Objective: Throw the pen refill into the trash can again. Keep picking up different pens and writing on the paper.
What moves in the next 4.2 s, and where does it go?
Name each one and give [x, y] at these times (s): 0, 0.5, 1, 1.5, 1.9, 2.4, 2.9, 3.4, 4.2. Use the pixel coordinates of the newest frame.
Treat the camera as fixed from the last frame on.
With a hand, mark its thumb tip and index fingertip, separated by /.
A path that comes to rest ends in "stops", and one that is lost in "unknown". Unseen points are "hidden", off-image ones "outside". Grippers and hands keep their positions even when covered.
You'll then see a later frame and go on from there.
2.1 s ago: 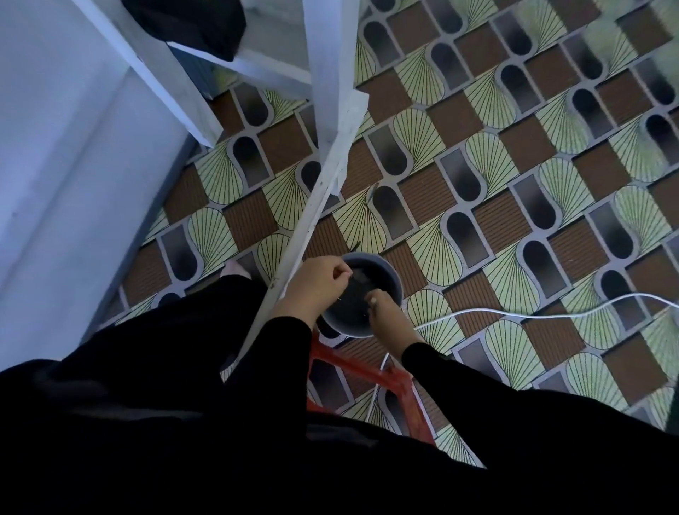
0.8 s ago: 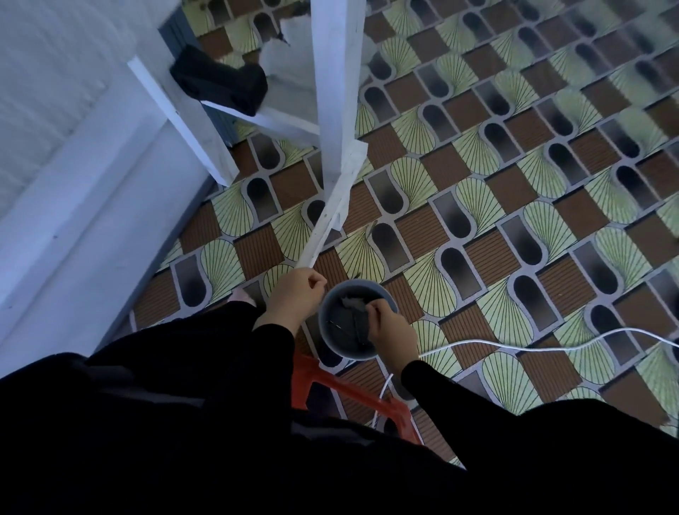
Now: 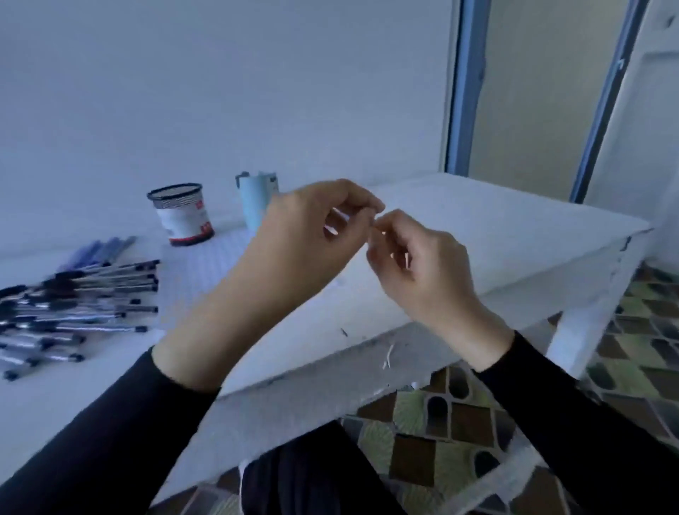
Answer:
blue ballpoint pen: hidden [315, 218] [292, 198] [300, 183] [298, 222] [304, 235] stops
left hand: [367, 216]/[386, 213] [214, 251]/[224, 251] [220, 258]/[226, 246] [219, 257]/[225, 245] [221, 261]/[230, 253] stops
right hand: [375, 234]/[371, 239] [330, 220]/[319, 223] [293, 198]/[289, 200] [266, 176]/[268, 178] [266, 223]/[257, 237] [275, 268]/[299, 262] [275, 273]/[298, 266] [279, 273]/[302, 268] [281, 268]/[304, 266]

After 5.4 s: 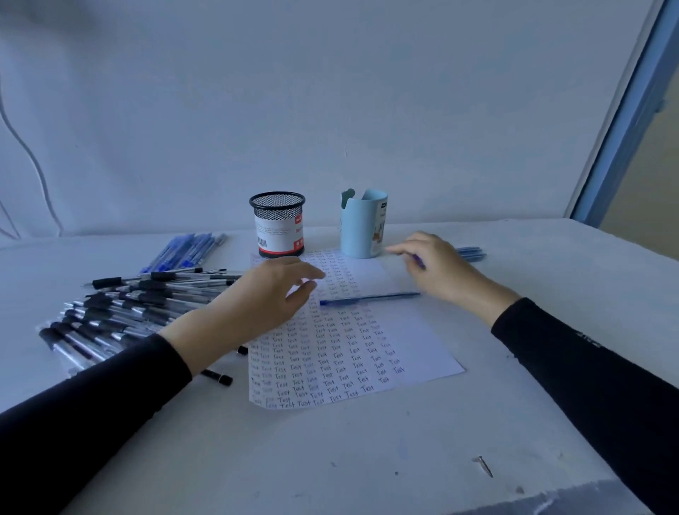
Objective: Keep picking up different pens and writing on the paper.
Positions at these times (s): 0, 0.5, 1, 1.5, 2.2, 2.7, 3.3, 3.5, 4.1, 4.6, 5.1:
blue ballpoint pen: [369, 298] [337, 238] [204, 242] [213, 247] hidden hidden hidden hidden hidden hidden hidden
blue ballpoint pen: hidden [425, 264] [392, 275] [413, 243] [445, 307] [434, 306] [432, 305] [433, 305] [433, 303] [426, 268] [366, 264]
left hand: [312, 282]/[324, 270] [317, 257]/[320, 247] [193, 239]/[183, 242] [208, 246]/[198, 258] [336, 317]/[339, 303] [339, 317]/[338, 305] [338, 317]/[339, 304] [339, 317]/[340, 303] [339, 317]/[340, 303] [339, 315]/[342, 302] [300, 293]/[302, 274]
right hand: [408, 255]/[386, 249] [423, 259]/[417, 260] [359, 290]/[374, 272] [384, 234]/[370, 234] [381, 309]/[388, 332] [385, 341]/[427, 349] [387, 343]/[430, 343] [389, 342]/[432, 342] [390, 341]/[434, 341] [385, 293]/[412, 314] [373, 269]/[354, 253]

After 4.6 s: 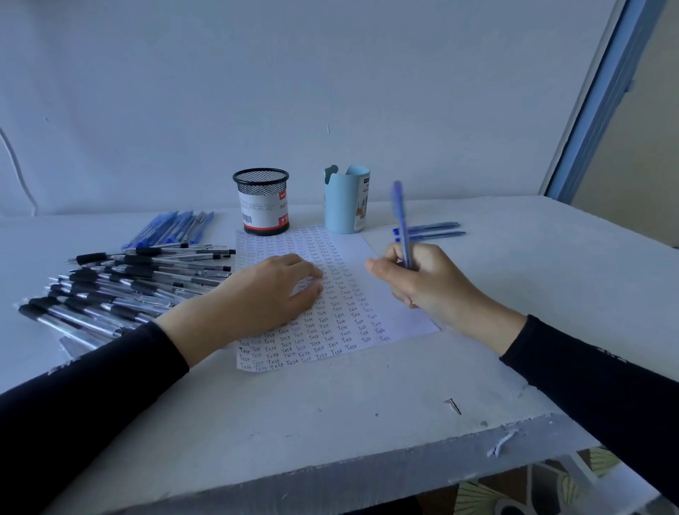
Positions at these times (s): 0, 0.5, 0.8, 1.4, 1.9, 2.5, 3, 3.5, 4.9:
blue ballpoint pen: [404, 236] [349, 236] [348, 263] [348, 268] [353, 276] [268, 181] [174, 219] hidden hidden
blue ballpoint pen: [432, 236] [432, 236] [432, 236] [432, 236] [432, 236] [397, 226] [376, 240] [392, 225] [417, 257]
white paper sheet with handwriting: [321, 297] [321, 297] [321, 297] [321, 297] [321, 297] [321, 297] [321, 297] [321, 297] [350, 354]
left hand: [323, 283]/[327, 273] [286, 264]/[287, 248] [287, 266]/[287, 248] [287, 265]/[288, 248] [299, 263]/[306, 249] [251, 197]/[252, 192] [162, 229]/[155, 232] [303, 253]/[298, 243] [317, 277]/[309, 264]
right hand: [367, 260]/[392, 278] [356, 241]/[337, 226] [340, 265]/[326, 257] [335, 272]/[329, 267] [391, 230]/[377, 223] [389, 231]/[379, 229] [337, 257]/[356, 234] [361, 215]/[344, 226] [386, 248]/[375, 265]

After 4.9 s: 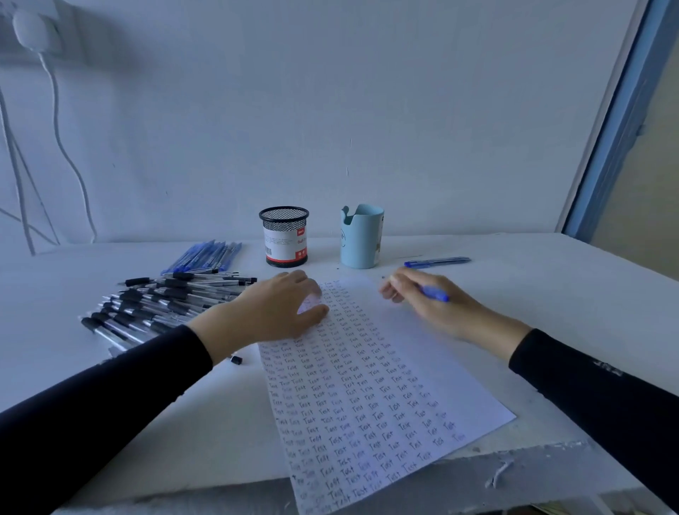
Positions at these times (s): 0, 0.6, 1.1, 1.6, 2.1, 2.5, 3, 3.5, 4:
blue ballpoint pen: [419, 289] [373, 241] [365, 242] [365, 242] [363, 244] [364, 242] [367, 242] [369, 241] [378, 226]
white paper sheet with handwriting: [359, 380] [339, 340] stops
left hand: [330, 305]/[323, 292] [333, 293]/[335, 277] [330, 293]/[336, 273] [329, 293]/[335, 272] [329, 292]/[335, 272] [329, 292]/[335, 272] [330, 292]/[336, 272] [329, 293]/[335, 273] [330, 292]/[317, 291]
right hand: [393, 281]/[383, 296] [343, 256]/[361, 264] [343, 261]/[354, 269] [343, 260]/[352, 269] [341, 262]/[352, 269] [344, 263]/[356, 268] [346, 264]/[357, 270] [347, 263]/[360, 267] [347, 235]/[371, 254]

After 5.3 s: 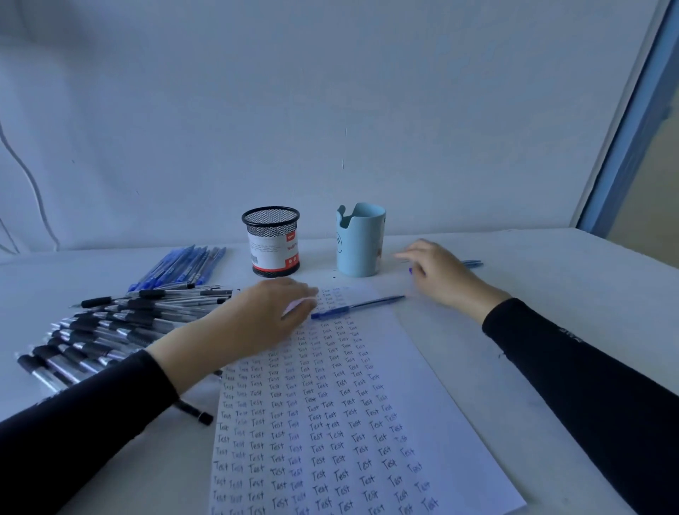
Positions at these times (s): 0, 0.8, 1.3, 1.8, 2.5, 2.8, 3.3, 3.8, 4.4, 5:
blue ballpoint pen: [358, 307] [187, 230] hidden hidden hidden hidden hidden hidden hidden hidden
blue ballpoint pen: [446, 268] [381, 265] [383, 246] [391, 264] [372, 252] [373, 251] [374, 251] [375, 249] [360, 215] [353, 295]
left hand: [316, 300]/[320, 284] [183, 237]/[180, 239] [235, 259]/[233, 264] [337, 332]/[335, 291] [335, 330]/[335, 290] [334, 329]/[335, 290] [335, 329]/[335, 290] [335, 329]/[335, 289] [313, 307]/[324, 290] [305, 305]/[308, 281]
right hand: [419, 265]/[396, 258] [359, 265]/[366, 269] [360, 243]/[351, 236] [344, 272]/[357, 280] [344, 272]/[359, 282] [345, 273]/[359, 283] [349, 272]/[363, 281] [351, 274]/[365, 282] [358, 220]/[354, 224] [350, 294]/[341, 291]

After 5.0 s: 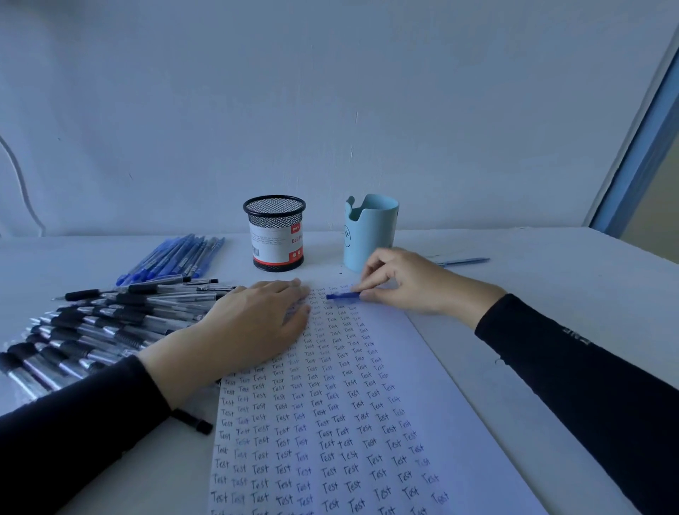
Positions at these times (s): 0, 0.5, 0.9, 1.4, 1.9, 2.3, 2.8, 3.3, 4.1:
blue ballpoint pen: [363, 293] [382, 285] [361, 269] [181, 255] hidden hidden hidden hidden hidden
blue ballpoint pen: [456, 262] [440, 264] [434, 229] [395, 208] [406, 239] [398, 247] [387, 252] [390, 250] [393, 251]
left hand: [312, 304]/[315, 277] [346, 287]/[356, 259] [334, 270]/[342, 262] [176, 263]/[167, 268] [322, 303]/[321, 289] [339, 317]/[344, 290] stops
right hand: [359, 292]/[349, 288] [446, 263]/[428, 264] [435, 234]/[426, 227] [379, 204]/[393, 214] [387, 224]/[367, 247] [364, 264]/[376, 281] [357, 270]/[372, 282] [361, 271]/[374, 282] [363, 271]/[374, 283]

